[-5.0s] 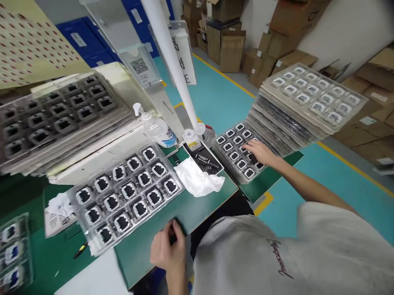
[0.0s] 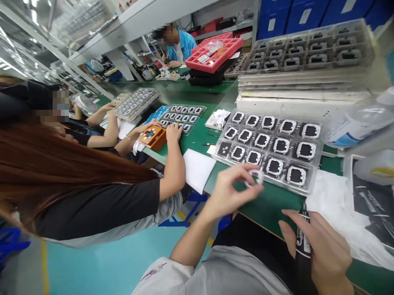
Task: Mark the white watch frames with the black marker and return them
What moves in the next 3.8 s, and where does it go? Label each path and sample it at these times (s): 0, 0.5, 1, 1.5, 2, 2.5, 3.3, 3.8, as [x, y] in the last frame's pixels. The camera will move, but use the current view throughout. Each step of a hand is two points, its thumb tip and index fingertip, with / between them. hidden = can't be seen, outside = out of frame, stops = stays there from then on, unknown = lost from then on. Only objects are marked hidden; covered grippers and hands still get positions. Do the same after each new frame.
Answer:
black marker: [303, 250] [326, 241] [328, 280] [315, 256] [315, 257] [307, 260] stops
white watch frame: [254, 178] [273, 205] [269, 204] stops
left hand: [265, 184]/[254, 187] [293, 235]/[287, 203] [277, 219]/[273, 197] [271, 216]/[275, 203] [271, 214]/[274, 202] [268, 211]/[274, 203] [267, 211]/[277, 204] [266, 209]/[271, 202]
right hand: [282, 217]/[284, 215] [288, 244]/[291, 230] [290, 228]/[306, 231] [280, 215]/[284, 226] [280, 214]/[286, 225] [279, 215]/[281, 228] [280, 214]/[281, 231] [277, 213]/[279, 231]

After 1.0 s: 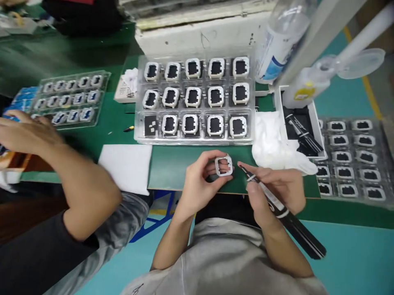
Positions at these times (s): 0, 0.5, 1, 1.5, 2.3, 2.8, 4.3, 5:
black marker: [282, 213] [269, 199] [269, 199] [263, 207] [263, 207] [262, 207] [271, 204] [274, 211]
left hand: [234, 176]/[225, 157] [230, 174]/[228, 161] [229, 173]/[227, 161] [225, 172]/[228, 162] [224, 173]/[229, 162] [223, 172]/[225, 162] [246, 182]/[224, 161] [238, 178]/[224, 164]
right hand: [245, 181]/[258, 177] [234, 173]/[238, 184] [234, 172]/[239, 183] [233, 174]/[236, 187] [233, 172]/[237, 190] [231, 173]/[235, 191] [235, 178]/[240, 188] [238, 185]/[246, 201]

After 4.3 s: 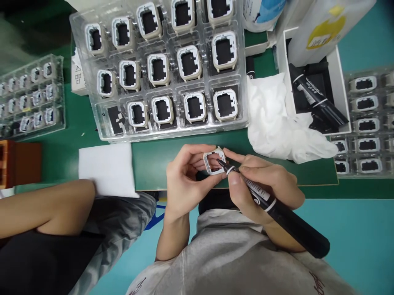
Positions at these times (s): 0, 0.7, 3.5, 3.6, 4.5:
black marker: [274, 207] [279, 217] hidden [290, 206] [273, 197]
white watch frame: [215, 161] [213, 164] [114, 120] stops
white watch frame: [138, 114] [138, 114] [204, 147] [210, 150] [220, 156]
left hand: [242, 177]/[214, 153] [233, 172]/[214, 156] [233, 170]/[211, 132] [231, 166]/[215, 135] [226, 163]/[224, 148]
right hand: [227, 174]/[232, 190] [232, 183]/[241, 205] unknown

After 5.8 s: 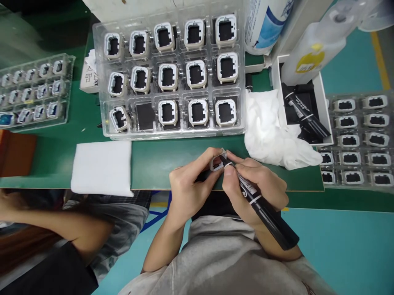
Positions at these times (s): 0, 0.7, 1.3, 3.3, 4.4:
black marker: [260, 203] [255, 204] [268, 205] hidden [279, 209]
white watch frame: [218, 161] [217, 162] [216, 162] [199, 162] [201, 159]
left hand: [220, 164]/[222, 155] [219, 164]/[221, 155] [236, 176]/[218, 152] [221, 175]/[199, 146] [223, 168]/[202, 146]
right hand: [226, 166]/[226, 178] [223, 166]/[224, 178] [229, 170]/[232, 184] unknown

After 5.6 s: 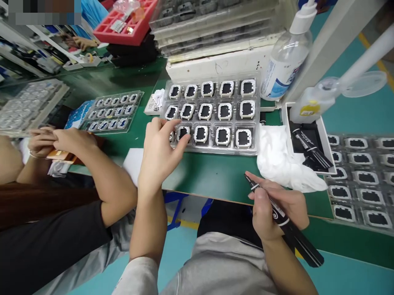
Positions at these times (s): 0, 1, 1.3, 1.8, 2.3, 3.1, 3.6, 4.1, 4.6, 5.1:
black marker: [284, 221] [284, 221] [271, 213] [268, 215] [263, 217] stops
white watch frame: [201, 134] [224, 172] [229, 177] stops
left hand: [188, 135]/[184, 123] [238, 183]/[226, 163] [240, 185]/[233, 168] [233, 182]/[233, 171] [234, 182]/[235, 173] [231, 182]/[232, 174] [232, 182]/[231, 173] [237, 183]/[231, 170] [234, 183]/[232, 172] [234, 183]/[232, 172]
right hand: [253, 189]/[253, 198] [253, 189]/[256, 198] [243, 185]/[247, 192] [238, 185]/[241, 193] [236, 184]/[238, 195] [236, 187]/[238, 197] [237, 186]/[239, 198] [239, 187]/[241, 196] stops

